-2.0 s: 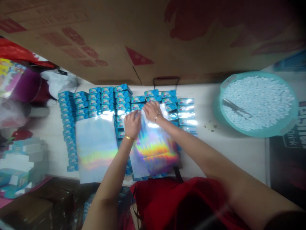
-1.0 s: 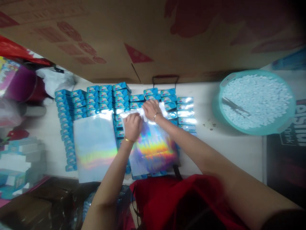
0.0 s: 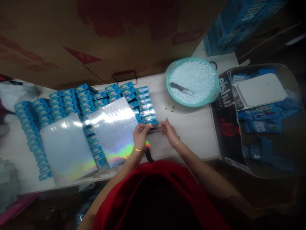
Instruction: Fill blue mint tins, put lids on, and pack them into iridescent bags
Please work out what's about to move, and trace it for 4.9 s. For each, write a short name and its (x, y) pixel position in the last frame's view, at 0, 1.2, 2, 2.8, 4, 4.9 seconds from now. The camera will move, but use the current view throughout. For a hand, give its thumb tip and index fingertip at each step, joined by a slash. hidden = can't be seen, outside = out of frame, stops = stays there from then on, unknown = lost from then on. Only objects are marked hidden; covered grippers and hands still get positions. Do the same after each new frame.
holographic sticker sheet: (116, 131) (116, 131) (116, 131) (120, 131) (127, 134) (127, 129)
row of blue mint boxes: (146, 107) (146, 107) (149, 107) (160, 104) stops
holographic sticker strip: (155, 127) (153, 125) (155, 122) (168, 117) stops
holographic sticker strip: hidden hidden hidden hidden (112, 121) (127, 85)
left hand: (150, 125)/(147, 127) (152, 131)/(152, 124) (153, 124)/(153, 110) (102, 111)/(101, 107) (109, 119)/(108, 120) (121, 86)/(122, 88)
right hand: (165, 120)/(160, 125) (163, 129)/(158, 122) (138, 91)/(138, 86) (119, 102)/(117, 99) (115, 107)/(117, 109) (133, 81)/(134, 85)

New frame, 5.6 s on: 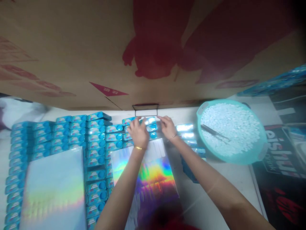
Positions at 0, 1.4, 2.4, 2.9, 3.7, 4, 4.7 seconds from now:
holographic sticker sheet: (145, 182) (143, 190) (140, 184) (140, 184) (138, 193) (138, 195) (135, 198)
holographic sticker strip: hidden (125, 160) (154, 129) (152, 128) stops
holographic sticker strip: hidden hidden hidden hidden hidden (120, 160) (105, 188)
left hand: (144, 126)/(146, 119) (125, 168)/(128, 165) (147, 129)/(147, 131) (147, 129)/(146, 127) (119, 156)/(117, 151) (118, 157)/(119, 155) (98, 191)/(96, 192)
right hand: (161, 122)/(155, 117) (130, 146)/(132, 148) (161, 125)/(161, 128) (161, 127)/(159, 125) (130, 151)/(129, 147) (121, 152)/(124, 153) (118, 155)/(119, 155)

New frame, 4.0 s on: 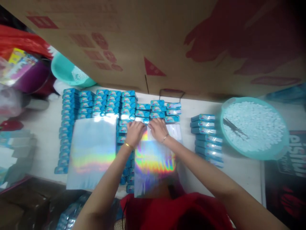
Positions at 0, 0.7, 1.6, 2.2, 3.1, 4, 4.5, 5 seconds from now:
holographic sticker sheet: (157, 160) (155, 161) (159, 156) (159, 156) (153, 162) (141, 156) stops
holographic sticker strip: (146, 131) (139, 144) (177, 118) (174, 118) stops
holographic sticker strip: hidden hidden hidden hidden (140, 133) (163, 138) (177, 127) (176, 127)
left hand: (146, 128)/(145, 127) (136, 143)/(134, 145) (171, 117)/(171, 119) (170, 123)/(174, 119) (137, 131)/(140, 129) (156, 137)/(152, 138) (171, 127)/(171, 128) (169, 130)/(171, 125)
right hand: (149, 125)/(149, 127) (148, 125)/(147, 126) (184, 116)/(183, 118) (183, 127)/(177, 119) (143, 127)/(143, 130) (168, 139)/(170, 142) (185, 126)/(185, 130) (186, 130)/(182, 124)

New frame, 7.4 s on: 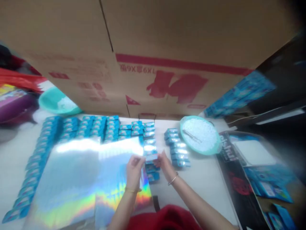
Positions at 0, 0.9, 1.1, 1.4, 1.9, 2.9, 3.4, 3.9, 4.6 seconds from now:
holographic sticker sheet: (122, 174) (122, 174) (122, 174) (122, 174) (124, 176) outside outside (104, 194) (102, 183)
holographic sticker strip: (150, 158) (152, 149) stops
left hand: (143, 159)/(140, 162) (149, 147)/(149, 148) (148, 148)/(147, 145) (146, 155)/(150, 149) (103, 167)/(97, 168) (92, 213)/(95, 206) (55, 191)/(51, 195) (114, 164)/(113, 165) (121, 162)/(122, 162)
right hand: (155, 155)/(152, 161) (158, 147)/(158, 149) (160, 149)/(158, 145) (161, 157)/(156, 152) (139, 154)/(142, 150) (95, 221)/(94, 194) (115, 191)/(126, 194) (122, 160)/(124, 163) (123, 151)/(123, 156)

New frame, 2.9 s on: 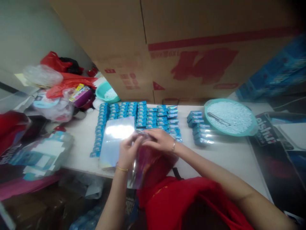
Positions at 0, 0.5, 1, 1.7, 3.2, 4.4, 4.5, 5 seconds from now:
holographic sticker sheet: (151, 160) (135, 156) (141, 148) (139, 142) (144, 138) (142, 145) stops
holographic sticker strip: hidden hidden hidden (152, 128) (178, 129) stops
left hand: (143, 138)/(142, 137) (118, 133)/(116, 136) (146, 132)/(145, 133) (151, 130)/(151, 131) (175, 128)/(174, 130) (147, 127)/(148, 126) (147, 128)/(149, 126) (147, 132)/(145, 133)
right hand: (144, 143)/(141, 134) (150, 139)/(158, 142) (152, 128)/(154, 132) (152, 125)/(152, 128) (183, 128)/(183, 132) (150, 124)/(151, 127) (151, 124)/(151, 127) (157, 122)/(155, 127)

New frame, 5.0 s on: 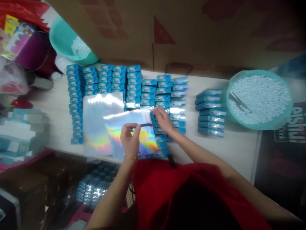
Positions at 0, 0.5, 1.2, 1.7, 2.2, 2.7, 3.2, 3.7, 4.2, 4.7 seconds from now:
holographic sticker strip: (145, 125) (182, 128) (181, 123) (179, 122) stops
holographic sticker strip: hidden hidden hidden hidden hidden (139, 119) (139, 124) (181, 136) (184, 130) (181, 130)
left hand: (138, 127)/(136, 128) (176, 128)/(171, 129) (177, 122)/(177, 124) (174, 129)/(179, 123) (137, 111)/(137, 107) (140, 113)/(141, 112) (138, 125)/(135, 126) (174, 135)/(170, 136) (178, 130)/(176, 131) (174, 137)/(179, 130)
right hand: (155, 110)/(151, 113) (193, 128)/(187, 129) (189, 122)/(188, 125) (189, 130)/(183, 123) (152, 118)/(148, 112) (145, 118)/(144, 111) (146, 116)/(144, 113) (189, 135)/(188, 139) (191, 130)/(190, 132) (190, 138)/(185, 130)

